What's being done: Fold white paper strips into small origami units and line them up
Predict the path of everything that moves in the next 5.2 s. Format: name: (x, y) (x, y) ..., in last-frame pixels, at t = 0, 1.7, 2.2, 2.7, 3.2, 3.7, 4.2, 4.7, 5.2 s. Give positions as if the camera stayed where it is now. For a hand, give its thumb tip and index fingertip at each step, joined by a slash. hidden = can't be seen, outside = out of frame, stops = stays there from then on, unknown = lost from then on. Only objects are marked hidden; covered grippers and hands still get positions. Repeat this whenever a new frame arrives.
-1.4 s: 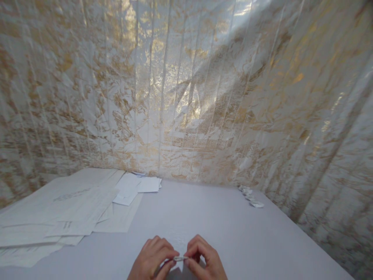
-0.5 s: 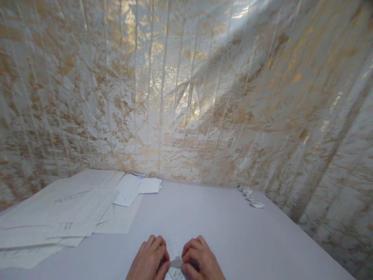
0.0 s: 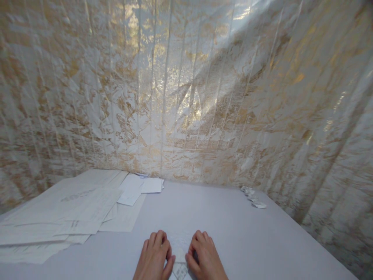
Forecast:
small folded white paper: (180, 270) (175, 261) (182, 257) (186, 257) (184, 250) (186, 247) stops
right hand: (192, 254)/(188, 257) (170, 270)/(164, 260) (194, 256)/(184, 255) (200, 262)/(185, 253) (196, 252)/(186, 249) (192, 252)/(191, 254) (192, 246)/(191, 251) (190, 247)/(191, 248) (191, 246)/(191, 247)

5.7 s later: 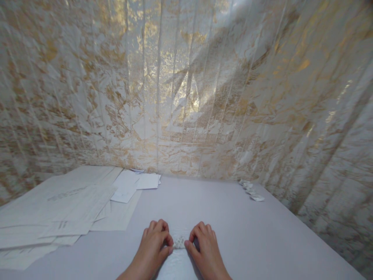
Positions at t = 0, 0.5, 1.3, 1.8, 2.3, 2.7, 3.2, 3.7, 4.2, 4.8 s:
small folded white paper: (179, 243) (180, 243) (182, 243) (181, 243) (184, 237) (185, 241) (183, 241) (187, 246) (190, 248) (184, 240)
left hand: (166, 248)/(172, 250) (170, 245)/(173, 245) (172, 243)/(175, 244) (174, 245)/(179, 241) (184, 238)/(185, 235) (181, 244)/(184, 239) (186, 247)/(179, 243) (193, 251)/(187, 244) (191, 258)/(190, 245) (181, 249)/(183, 239)
right hand: (189, 241)/(189, 244) (190, 242)/(189, 243) (193, 244)/(188, 240) (190, 250)/(178, 241) (182, 242)/(181, 237) (187, 239)/(183, 236) (188, 237)/(185, 238) (189, 234)/(192, 246) (189, 235)/(191, 246) (187, 245)/(185, 239)

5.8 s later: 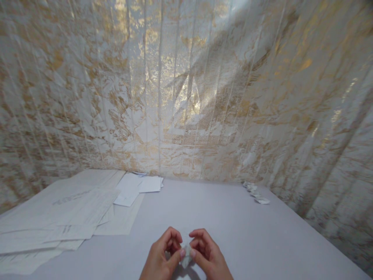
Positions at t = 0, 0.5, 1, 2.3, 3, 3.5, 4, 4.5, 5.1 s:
small folded white paper: (186, 255) (191, 247) (181, 239) (188, 256) (188, 254) (189, 249) (187, 247) (187, 247) (189, 245)
left hand: (186, 248)/(180, 247) (186, 248)/(187, 251) (183, 235)/(184, 250) (191, 254)/(187, 265) (192, 260)/(187, 262) (191, 250)/(187, 256) (188, 244)/(184, 254) (190, 246)/(185, 256) (186, 244)/(184, 246)
right hand: (190, 251)/(189, 242) (191, 243)/(195, 254) (193, 257)/(183, 242) (190, 256)/(190, 255) (191, 254)/(188, 247) (195, 249)/(188, 242) (192, 247)/(189, 243) (192, 248)/(187, 240) (193, 245)/(192, 248)

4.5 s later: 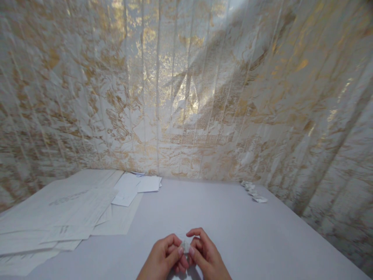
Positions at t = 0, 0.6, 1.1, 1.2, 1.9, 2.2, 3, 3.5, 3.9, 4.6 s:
left hand: (188, 245)/(183, 255) (184, 243)/(182, 246) (187, 251)/(182, 255) (185, 248)/(181, 253) (182, 242)/(178, 239) (189, 253)/(186, 255) (186, 241)/(192, 250) (180, 246)/(186, 246) (174, 253)/(182, 241) (170, 250)/(177, 240)
right hand: (190, 247)/(185, 239) (191, 245)/(190, 247) (188, 253)/(184, 254) (188, 250)/(185, 252) (193, 247)/(191, 241) (190, 251)/(192, 257) (199, 234)/(186, 243) (193, 240)/(190, 242) (193, 251)/(189, 239) (193, 255)/(189, 240)

